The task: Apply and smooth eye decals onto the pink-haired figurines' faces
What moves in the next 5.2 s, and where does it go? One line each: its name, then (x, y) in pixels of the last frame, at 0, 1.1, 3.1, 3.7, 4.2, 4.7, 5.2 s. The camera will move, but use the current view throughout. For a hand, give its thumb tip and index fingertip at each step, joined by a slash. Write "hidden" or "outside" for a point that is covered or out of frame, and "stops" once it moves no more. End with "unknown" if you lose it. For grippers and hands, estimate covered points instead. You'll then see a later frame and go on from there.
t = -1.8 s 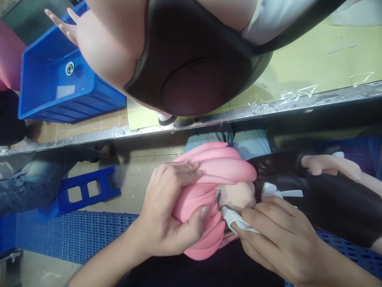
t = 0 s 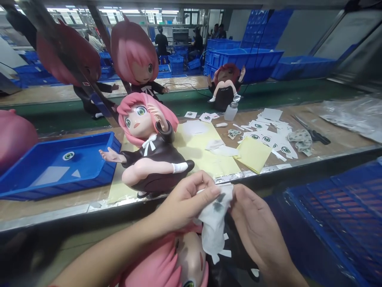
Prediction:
white wiping cloth: (214, 215) (210, 215) (233, 104) (223, 153) (202, 249) (190, 244) (190, 236)
pink-haired figurine with one eye: (216, 254) (216, 254) hidden (202, 209) (206, 229) (205, 232) (203, 229)
left hand: (226, 187)/(214, 195) (206, 176)/(199, 189) unknown
right hand: (233, 190)/(222, 198) (215, 204)/(207, 201) (230, 111)/(233, 107) unknown

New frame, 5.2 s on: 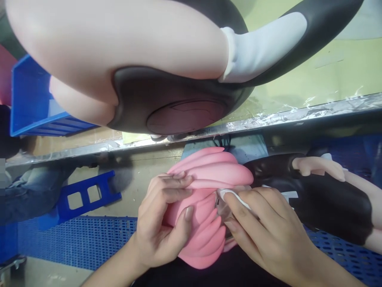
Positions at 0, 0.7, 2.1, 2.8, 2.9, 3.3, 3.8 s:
white wiping cloth: (233, 196) (230, 207) (232, 214) (237, 202) (233, 201) (230, 210) (237, 233)
right hand: (232, 215)/(226, 196) (230, 241)/(223, 211) (232, 239)/(223, 217) (236, 225)/(230, 202) (234, 226)/(227, 202) (228, 243)/(219, 214) (246, 248)/(235, 236)

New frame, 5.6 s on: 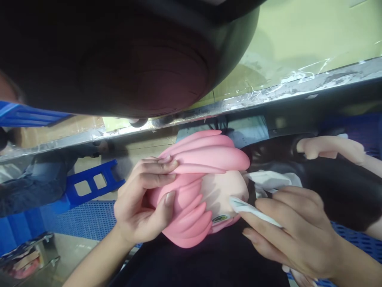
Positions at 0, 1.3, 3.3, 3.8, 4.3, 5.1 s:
white wiping cloth: hidden hidden hidden hidden (273, 202) (227, 190)
pink-haired figurine with one eye: (259, 187) hidden hidden (266, 165) (269, 166) (260, 166)

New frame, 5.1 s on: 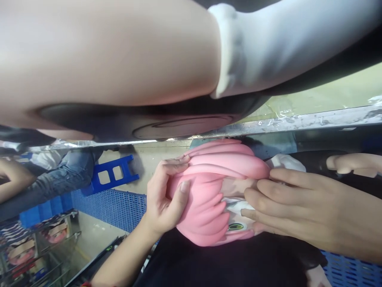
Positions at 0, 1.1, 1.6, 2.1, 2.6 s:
white wiping cloth: (240, 210) (248, 220) (241, 212) (240, 196) (241, 191)
pink-haired figurine with one eye: (278, 195) (285, 198) (283, 195) (279, 191) (278, 189)
right hand: (279, 214)/(241, 208) (288, 220)/(253, 217) (283, 216)/(246, 209) (252, 216)/(234, 197) (253, 214)/(242, 201)

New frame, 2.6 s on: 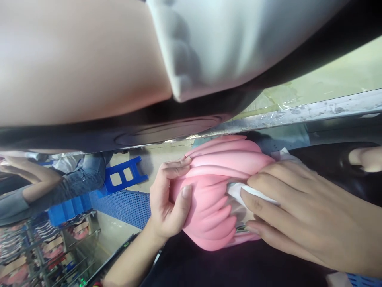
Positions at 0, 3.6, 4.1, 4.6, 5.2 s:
white wiping cloth: (245, 192) hidden (271, 209) (282, 202) (282, 228)
pink-haired figurine with one eye: (284, 190) (287, 195) (297, 202) (297, 207) (304, 212)
left hand: (188, 186)/(190, 171) (185, 193)/(187, 175) (185, 190)/(189, 175) (184, 193)/(188, 180) (187, 189)/(190, 180)

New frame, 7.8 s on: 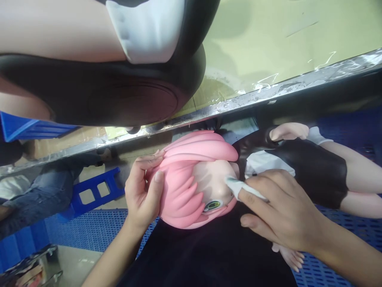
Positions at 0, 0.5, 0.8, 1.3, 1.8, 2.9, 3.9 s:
white wiping cloth: (240, 187) (245, 165) (240, 203) (243, 212) (247, 172) (254, 161) (235, 179)
right hand: (240, 209)/(237, 191) (235, 195)/(237, 179) (240, 221)/(238, 211) (245, 222)/(243, 217) (242, 188)/(239, 180) (227, 201)/(242, 168) (233, 191)/(232, 187)

